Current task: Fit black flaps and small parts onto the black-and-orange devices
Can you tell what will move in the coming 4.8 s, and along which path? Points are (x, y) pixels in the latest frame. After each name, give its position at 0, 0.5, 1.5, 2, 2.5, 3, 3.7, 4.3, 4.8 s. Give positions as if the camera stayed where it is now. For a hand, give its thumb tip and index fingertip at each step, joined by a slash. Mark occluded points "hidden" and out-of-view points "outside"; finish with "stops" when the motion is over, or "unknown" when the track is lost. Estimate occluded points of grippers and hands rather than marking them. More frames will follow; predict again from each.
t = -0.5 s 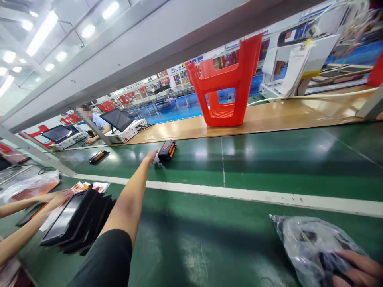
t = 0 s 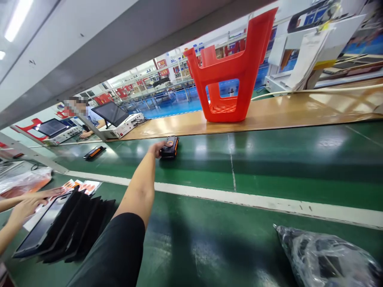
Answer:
black-and-orange device with flap: (169, 145) (183, 167) hidden hidden hidden hidden hidden hidden (166, 167)
black-and-orange device with flap: (169, 154) (180, 173) hidden hidden hidden (192, 244) stops
small round compass: hidden hidden hidden hidden hidden hidden hidden (279, 270) outside
left hand: (173, 138)/(171, 143) (187, 154)/(185, 157) (199, 278)/(191, 233) outside/(202, 286) outside/(203, 256) outside/(176, 243) outside/(232, 281) (219, 243)/(214, 209) (191, 152)/(189, 150)

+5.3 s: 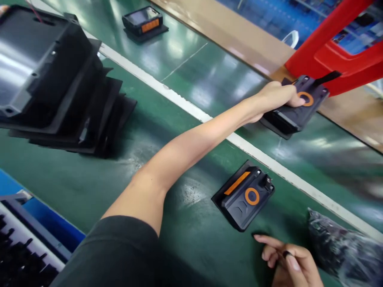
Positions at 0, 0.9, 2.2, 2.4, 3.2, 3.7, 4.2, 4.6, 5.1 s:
black-and-orange device with flap: (247, 197) (247, 197) outside outside outside outside outside outside outside
small round compass: (286, 254) hidden hidden hidden outside outside outside outside outside
left hand: (293, 92)/(297, 103) (289, 123)/(287, 118) outside outside unknown
right hand: (287, 250)/(283, 254) (334, 267)/(303, 260) unknown

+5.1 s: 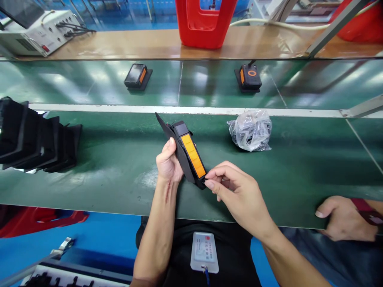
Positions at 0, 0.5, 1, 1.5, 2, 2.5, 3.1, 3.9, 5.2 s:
black-and-orange device with flap: (190, 155) (190, 155) (186, 152) (186, 152) (187, 152) (187, 156) (192, 148) (201, 140) (230, 120)
small round compass: (204, 182) (203, 181) (202, 176) hidden hidden hidden (207, 175) (213, 167) (237, 152)
left hand: (175, 135)/(186, 137) (175, 136)/(183, 137) (169, 136)/(175, 136) (169, 136)/(175, 135) (170, 137)/(179, 137) (168, 143)/(180, 136) (168, 132)/(178, 131) (174, 121)/(181, 120) unknown
right hand: (205, 180)/(206, 182) (202, 180)/(209, 177) (204, 171)/(202, 167) (205, 171)/(203, 167) (197, 176)/(206, 171) (196, 177)/(188, 161) (224, 166)/(201, 155) (227, 163)/(205, 149) (254, 151)/(226, 131)

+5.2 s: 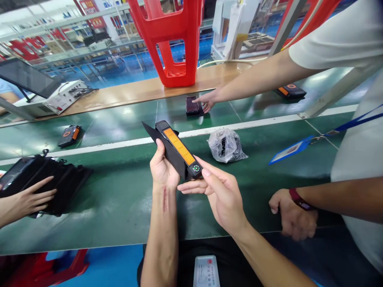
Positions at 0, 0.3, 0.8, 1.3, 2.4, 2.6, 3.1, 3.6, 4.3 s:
black-and-orange device with flap: (178, 150) (175, 152) (170, 158) (180, 133) (184, 112) (192, 98) (188, 104) (195, 101) (195, 101)
black-and-orange device with flap: (193, 105) (193, 105) (193, 105) (193, 105) (193, 105) (193, 105) (229, 89) (232, 87) (131, 143)
right hand: (202, 166)/(190, 153) (198, 172)/(188, 157) (188, 176)/(182, 164) (196, 137)/(183, 147) (196, 129)/(198, 125) (197, 118)/(202, 106) (233, 91)/(238, 92) (232, 86)/(234, 90) (186, 141)/(177, 148)

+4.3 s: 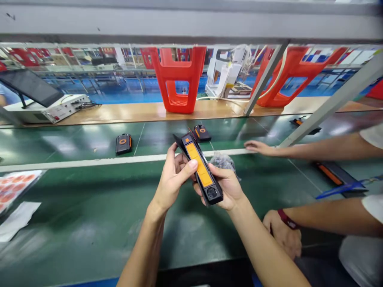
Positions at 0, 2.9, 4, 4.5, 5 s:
black-and-orange device with flap: (200, 168) (198, 174) (157, 134) (171, 134) (171, 134)
black-and-orange device with flap: (124, 143) (124, 143) (124, 143) (161, 140) (200, 137)
left hand: (198, 159)/(187, 142) (178, 172)/(184, 178) (151, 129)/(148, 131) unknown
right hand: (204, 165)/(194, 169) (193, 196)/(186, 182) (190, 198)/(184, 201) (191, 199)/(184, 201) (193, 199)/(186, 202)

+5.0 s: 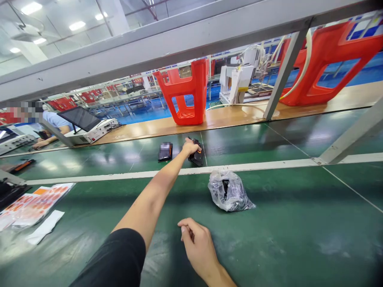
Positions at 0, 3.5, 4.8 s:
black-and-orange device with flap: (195, 152) (194, 155) (177, 200)
left hand: (202, 147)/(195, 141) (185, 154)/(186, 146) (174, 191)/(181, 181)
right hand: (185, 227)/(178, 229) (240, 198)/(236, 191) (198, 205)/(197, 204)

